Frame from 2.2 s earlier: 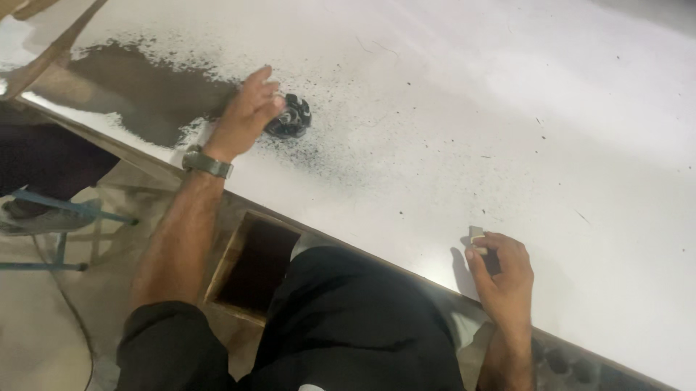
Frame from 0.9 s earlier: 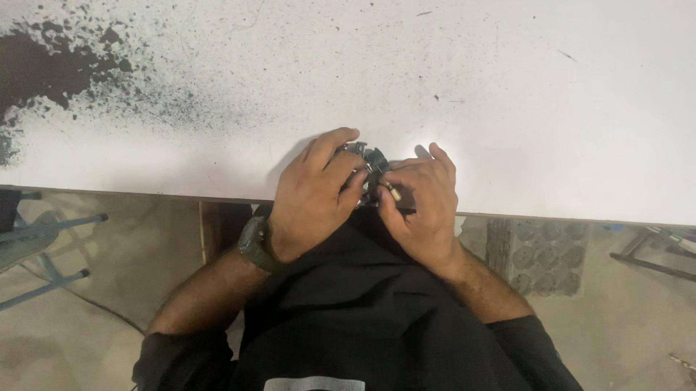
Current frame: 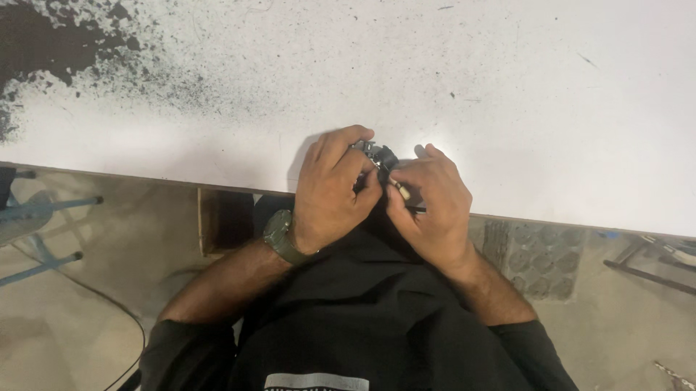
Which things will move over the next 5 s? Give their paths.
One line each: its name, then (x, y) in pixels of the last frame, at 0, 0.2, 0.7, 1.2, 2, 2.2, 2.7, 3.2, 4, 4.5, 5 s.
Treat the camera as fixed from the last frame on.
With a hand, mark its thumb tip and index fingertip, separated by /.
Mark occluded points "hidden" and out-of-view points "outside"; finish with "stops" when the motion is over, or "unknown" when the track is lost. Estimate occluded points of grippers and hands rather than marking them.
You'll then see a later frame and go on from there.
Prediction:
small blade with taped handle: (401, 190) (400, 191) (402, 183) (399, 193) (395, 198) (395, 198) (390, 191) (525, 141) (451, 182) (405, 198) (403, 195)
round black stator core: (372, 166) (371, 168) (369, 176) (370, 180) (374, 179) (374, 179) (375, 176) (548, 96) (597, 77) stops
round black stator core: hidden hidden hidden hidden hidden hidden hidden outside (375, 170) stops
left hand: (372, 175)/(366, 169) (372, 174)/(366, 170) (358, 163)/(360, 150) (361, 171)/(362, 157) (362, 180)/(362, 165) (359, 182)/(358, 170) (361, 188)/(360, 175) (153, 18)/outside (384, 214)/(410, 132) (370, 180)/(370, 166) (378, 180)/(376, 172)
right hand: (389, 185)/(397, 173) (389, 183)/(393, 174) (394, 177)/(401, 166) (388, 186)/(395, 178) (386, 192)/(390, 186) (385, 190)/(391, 184) (387, 190)/(388, 184) (517, 141)/(536, 137) (446, 184)/(462, 175) (396, 191)/(404, 183) (394, 187)/(401, 177)

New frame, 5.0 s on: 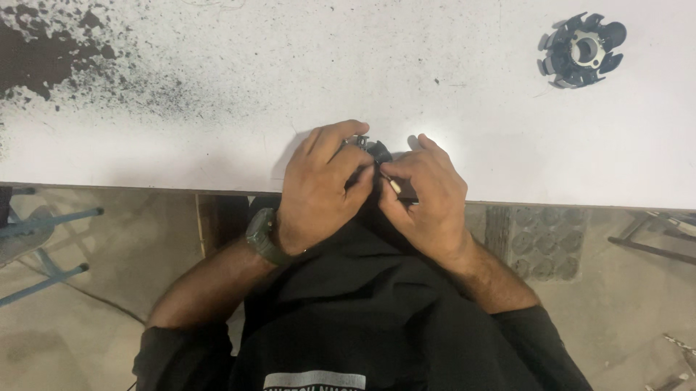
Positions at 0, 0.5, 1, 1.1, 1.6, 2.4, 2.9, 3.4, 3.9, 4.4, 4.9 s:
small blade with taped handle: (394, 185) (395, 187) (394, 185) (393, 185) (398, 178) (389, 191) (390, 193) (390, 190) (390, 191) (389, 190) (470, 136)
round black stator core: (367, 163) (366, 161) (367, 159) (367, 160) (362, 168) (364, 178) (365, 176) (365, 175) (365, 174) (364, 170) (444, 131)
left hand: (368, 172)/(364, 163) (365, 169)/(359, 164) (362, 167)/(359, 160) (363, 166)/(361, 157) (352, 159)/(353, 143) (351, 167)/(348, 158) stops
right hand: (384, 178)/(390, 167) (384, 179)/(388, 171) (385, 177)/(386, 169) (385, 177)/(385, 170) (389, 170)/(395, 162) (377, 185)/(383, 179) (377, 184)/(383, 180) (379, 181)/(386, 176) (379, 182)/(384, 178) (378, 181)/(381, 177) (458, 134)/(469, 127)

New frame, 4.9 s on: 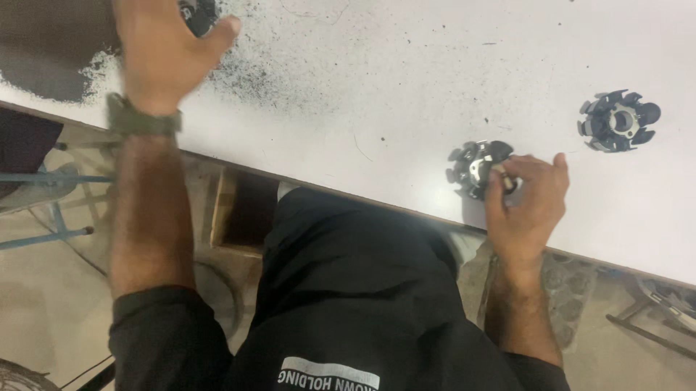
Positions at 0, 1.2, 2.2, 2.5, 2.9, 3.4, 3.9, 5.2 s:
small blade with taped handle: (506, 179) (441, 218) (441, 211) (440, 211) (446, 206) (439, 216) (434, 214) (592, 229)
round black stator core: (482, 169) (549, 166) stops
round black stator core: (196, 13) (438, 187) (431, 179) (432, 179) (434, 187) (437, 191) (440, 190) (475, 198)
right hand: (494, 176)/(507, 171) (432, 210)/(443, 204) (429, 203)/(439, 196) (433, 206)/(442, 196) (436, 196)/(448, 189) (428, 206)/(438, 200) (423, 207)/(433, 201) (579, 232)/(606, 239)

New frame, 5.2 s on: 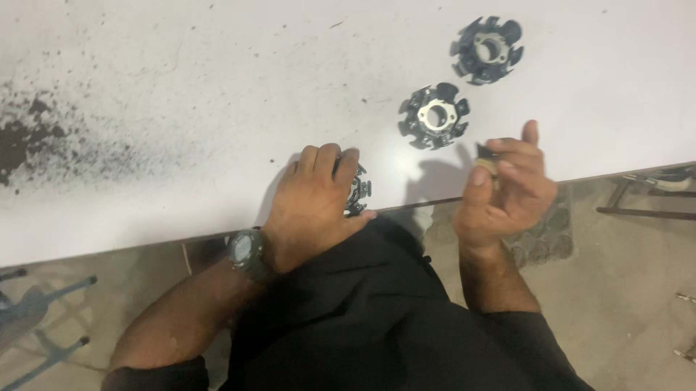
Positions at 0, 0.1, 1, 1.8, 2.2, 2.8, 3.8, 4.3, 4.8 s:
small blade with taped handle: (486, 162) (543, 153) (593, 139) (506, 119) (403, 160) (350, 190) (344, 195) (345, 197) (350, 192)
round black stator core: (435, 116) (435, 116) outside hidden hidden hidden hidden hidden hidden
round black stator core: (346, 187) (387, 169) outside outside hidden hidden hidden hidden hidden
round black stator core: hidden hidden (22, 106) (180, 93) (299, 172) (310, 178) (312, 182) (315, 179) (318, 186)
left hand: (377, 216)/(358, 147) (403, 197)/(391, 126) (596, 60)/outside (201, 148)/(152, 58) (332, 191)/(301, 112) (312, 187)/(307, 171) (318, 188)/(311, 182) (316, 186)/(307, 184) (310, 184)/(302, 159)
right hand: (477, 169)/(500, 167) (532, 162)/(559, 162) (586, 150)/(604, 144) (505, 124)/(526, 118) (406, 166)/(417, 153) (344, 189)/(346, 176) (336, 191)/(335, 180) (336, 191)/(334, 183) (339, 186)/(340, 179)

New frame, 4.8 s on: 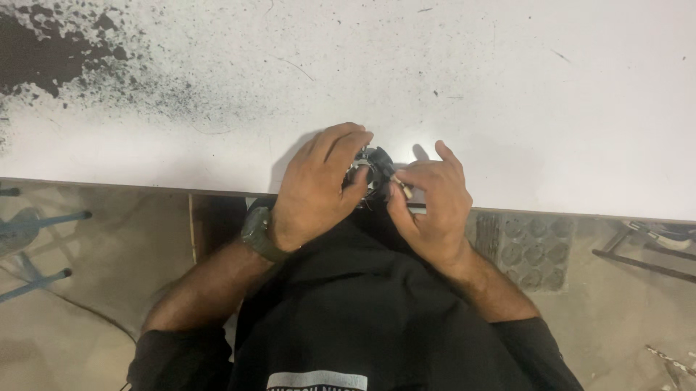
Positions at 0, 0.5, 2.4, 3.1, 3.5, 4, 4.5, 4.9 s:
small blade with taped handle: (403, 188) (400, 185) (597, 128) (380, 145) (383, 156) (381, 161) (380, 163) (394, 179)
round black stator core: (369, 175) (363, 176) (667, 73) hidden hidden hidden hidden hidden
left hand: (363, 171)/(363, 145) (353, 170)/(357, 148) outside (345, 180)/(356, 157) (347, 188)/(358, 170) (334, 184)/(339, 151) (344, 200)/(336, 191) (352, 206)/(341, 185)
right hand: (391, 180)/(399, 172) (387, 177)/(396, 169) (589, 141)/(601, 138) (361, 188)/(371, 157) (364, 191)/(376, 171) (363, 194)/(376, 172) (361, 194)/(376, 175) (378, 197)/(383, 184)

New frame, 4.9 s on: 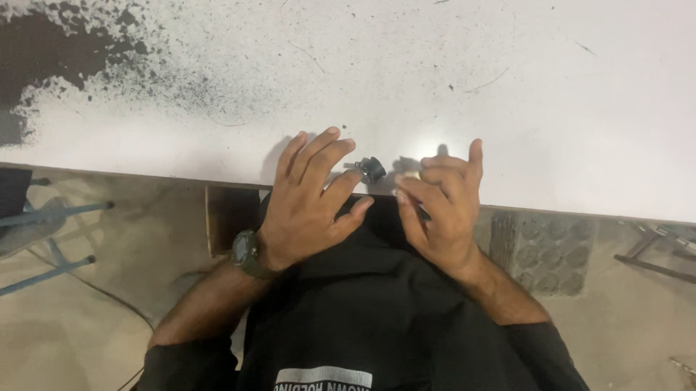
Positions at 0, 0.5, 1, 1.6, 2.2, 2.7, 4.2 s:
small blade with taped handle: (409, 176) (389, 199) (387, 202) (398, 177) (410, 151) (394, 152) (388, 161)
small black coil bobbin: (370, 169) (370, 169) (373, 170) (370, 168) (367, 162) (376, 170) (371, 184)
left hand: (365, 202)/(355, 181) (359, 187)/(358, 184) (363, 183)/(361, 177) (359, 182)/(359, 179) (351, 175)/(348, 166) (354, 182)/(356, 171) (357, 180)/(358, 172)
right hand: (392, 194)/(398, 180) (380, 194)/(385, 187) (379, 195)/(381, 189) (379, 193)/(379, 193) (400, 184)/(400, 156) (376, 185)/(389, 162) (372, 197)/(385, 178)

